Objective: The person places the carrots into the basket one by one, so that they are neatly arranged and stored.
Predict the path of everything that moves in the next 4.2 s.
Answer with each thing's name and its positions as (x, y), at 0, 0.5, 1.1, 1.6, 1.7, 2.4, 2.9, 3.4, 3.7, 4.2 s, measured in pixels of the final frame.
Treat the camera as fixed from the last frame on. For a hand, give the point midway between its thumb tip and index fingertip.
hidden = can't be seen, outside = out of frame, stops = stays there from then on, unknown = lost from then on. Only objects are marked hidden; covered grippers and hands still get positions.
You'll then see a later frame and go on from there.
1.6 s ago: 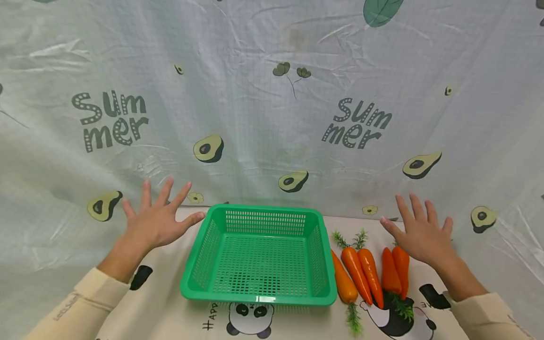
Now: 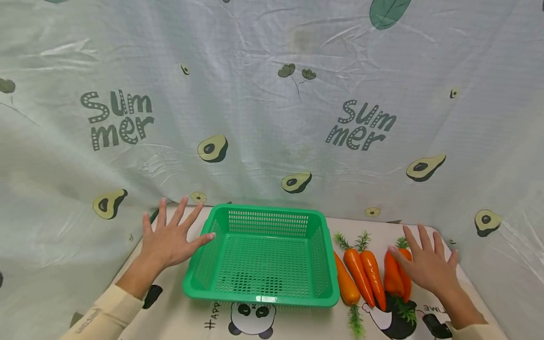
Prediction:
right hand: (393, 236) (396, 243) (401, 248) (403, 252) (403, 252) (407, 258) (404, 260) (405, 264) stops

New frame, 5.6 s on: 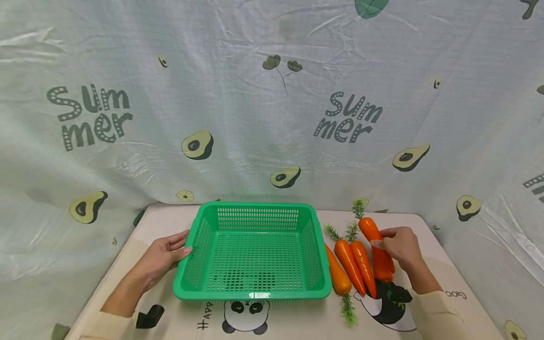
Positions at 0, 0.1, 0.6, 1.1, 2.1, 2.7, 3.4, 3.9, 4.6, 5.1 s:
orange carrot with green leaves: (375, 238) (373, 238) (363, 233) (353, 230) (327, 221) (311, 219) (291, 218) (278, 219) (266, 220) (262, 221)
right hand: (374, 238) (371, 237) (361, 235) (350, 230) (324, 222) (308, 220) (288, 220) (274, 220) (263, 222) (259, 224)

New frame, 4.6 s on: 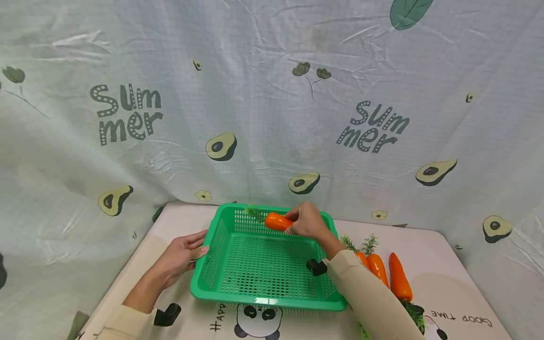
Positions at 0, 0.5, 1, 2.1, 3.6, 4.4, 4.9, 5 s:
orange carrot with green leaves: (284, 225) (279, 226) (275, 230) (275, 237) (280, 241) stops
right hand: (280, 226) (276, 228) (272, 232) (272, 240) (304, 218) (344, 226) (370, 240) (375, 243)

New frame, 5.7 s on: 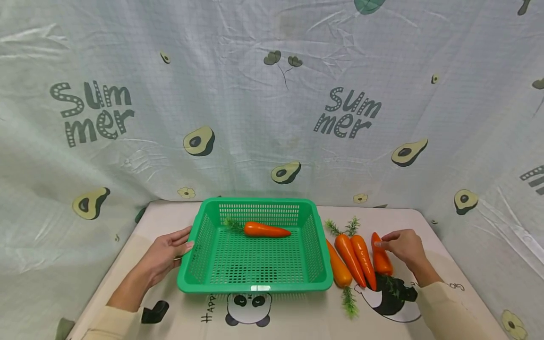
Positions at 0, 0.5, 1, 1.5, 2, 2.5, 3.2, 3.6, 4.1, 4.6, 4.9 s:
orange carrot with green leaves: (381, 257) (380, 255) (379, 250) (375, 239) (367, 231) (358, 226) (342, 219) (328, 217) (311, 218) (298, 218) (291, 219)
right hand: (376, 243) (375, 252) (373, 246) (368, 236) (358, 228) (349, 223) (333, 217) (319, 215) (303, 216) (290, 215) (284, 218)

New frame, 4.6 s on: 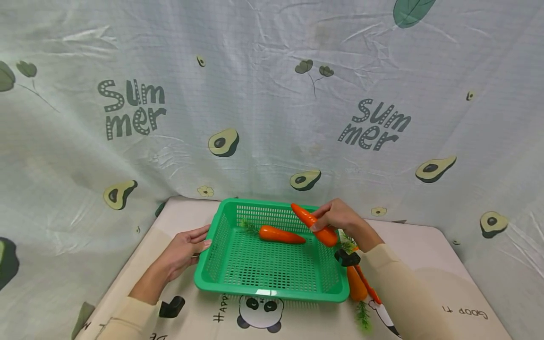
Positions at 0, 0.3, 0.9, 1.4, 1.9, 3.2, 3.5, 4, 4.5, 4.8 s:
orange carrot with green leaves: (316, 227) (308, 227) (295, 228) (285, 232) (278, 239) (277, 245) stops
right hand: (307, 223) (300, 225) (287, 228) (278, 232) (271, 240) (271, 239) (285, 228) (310, 224) (333, 225) (346, 232)

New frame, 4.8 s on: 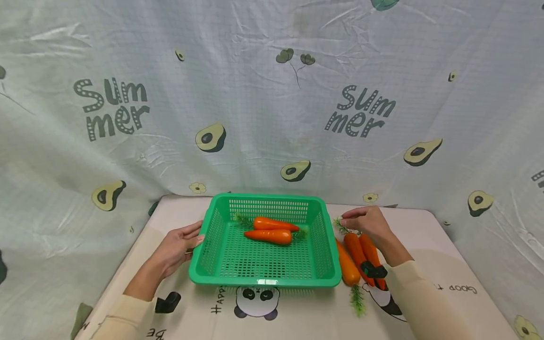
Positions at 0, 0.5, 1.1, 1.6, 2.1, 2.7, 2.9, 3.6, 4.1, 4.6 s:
long orange carrot with green leaves: (372, 258) (372, 258) (372, 258) (370, 262) (371, 260) (369, 247) (365, 243) (349, 234) (333, 227) (322, 221)
right hand: (338, 219) (356, 231) (369, 244) (364, 249) (369, 245) (367, 236) (363, 233) (350, 227) (335, 221) (323, 218)

